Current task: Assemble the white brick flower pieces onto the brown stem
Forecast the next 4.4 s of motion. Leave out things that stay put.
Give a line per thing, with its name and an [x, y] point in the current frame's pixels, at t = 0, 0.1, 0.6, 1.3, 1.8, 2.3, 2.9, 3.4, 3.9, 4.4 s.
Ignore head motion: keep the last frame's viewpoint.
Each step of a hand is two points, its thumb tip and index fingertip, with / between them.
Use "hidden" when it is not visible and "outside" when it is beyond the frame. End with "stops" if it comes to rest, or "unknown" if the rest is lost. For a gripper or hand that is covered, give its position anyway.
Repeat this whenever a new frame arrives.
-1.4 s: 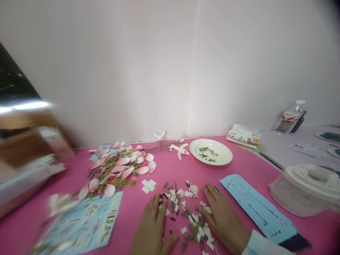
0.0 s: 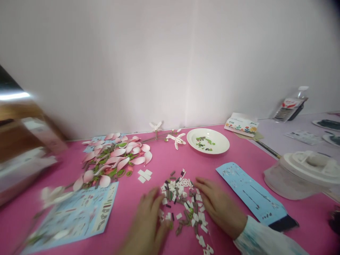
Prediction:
left hand: [166, 215]/[165, 194] [171, 229]/[167, 196] [183, 246]/[195, 229] [181, 246]/[189, 240] [169, 227]/[173, 231] [162, 217]/[167, 211] [177, 237]/[185, 232] [173, 234]/[181, 232] [162, 214]/[167, 204] [161, 212]/[166, 206]
right hand: [202, 193]/[193, 183] [200, 198]/[189, 184] [203, 196]/[194, 197] [203, 202]/[198, 207] [198, 205]/[199, 211] [200, 201]/[199, 208] [194, 211]/[192, 215] [194, 208]/[195, 212] [195, 203]/[195, 209] [196, 202]/[197, 210]

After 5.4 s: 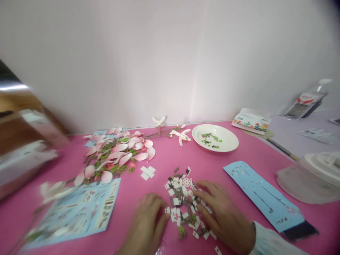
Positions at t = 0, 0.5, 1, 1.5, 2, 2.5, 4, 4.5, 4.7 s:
short brown brick stem: hidden hidden hidden hidden hidden hidden [180, 236] [162, 217] [162, 215]
left hand: [167, 210]/[167, 214] [166, 213]/[170, 214] [167, 215]/[171, 216] [166, 217]/[171, 217] [167, 217]/[171, 217] [171, 221]/[178, 214] unknown
right hand: [200, 204]/[193, 193] [198, 208]/[188, 199] [195, 196]/[185, 196] [180, 192]/[175, 195] [198, 195]/[195, 198] [197, 199]/[192, 201] [189, 242]/[188, 241] [207, 191]/[205, 195] [201, 200]/[200, 208]

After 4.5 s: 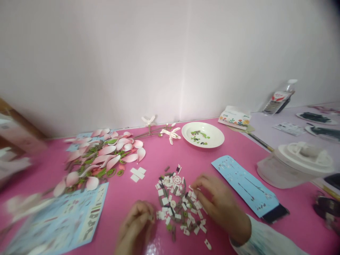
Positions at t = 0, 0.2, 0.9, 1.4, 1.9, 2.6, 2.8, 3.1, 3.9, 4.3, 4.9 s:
short brown brick stem: [151, 218] [152, 216] [152, 213] [150, 234] [156, 221] [163, 218] [164, 219] [164, 219] [168, 224] [169, 226] [170, 228]
left hand: [147, 211]/[147, 220] [147, 209]/[148, 217] [148, 206]/[150, 216] [149, 218]/[149, 234] [159, 211]/[150, 224] [167, 217]/[164, 215] [167, 217]/[164, 215] [167, 218]/[165, 215] [169, 225]/[170, 222] [170, 227]/[173, 227] [171, 230]/[174, 230]
right hand: [196, 187]/[194, 191] [191, 196]/[190, 204] [189, 200]/[185, 208] [178, 214]/[172, 218] [180, 216]/[173, 219] [178, 215]/[174, 222] [179, 211]/[176, 220] [180, 216]/[175, 221] [180, 214]/[175, 219] [180, 216]/[174, 223] [178, 221]/[176, 228]

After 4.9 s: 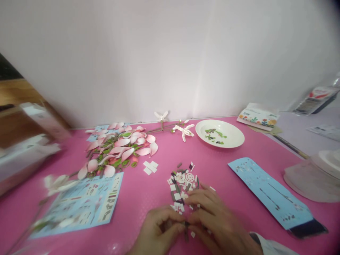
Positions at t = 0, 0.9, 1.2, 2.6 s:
short brown brick stem: [184, 224] [185, 226] [174, 210] [183, 218]
left hand: [185, 226]/[188, 227] [186, 227]/[188, 228] [175, 207]/[176, 204] [182, 219]/[180, 215]

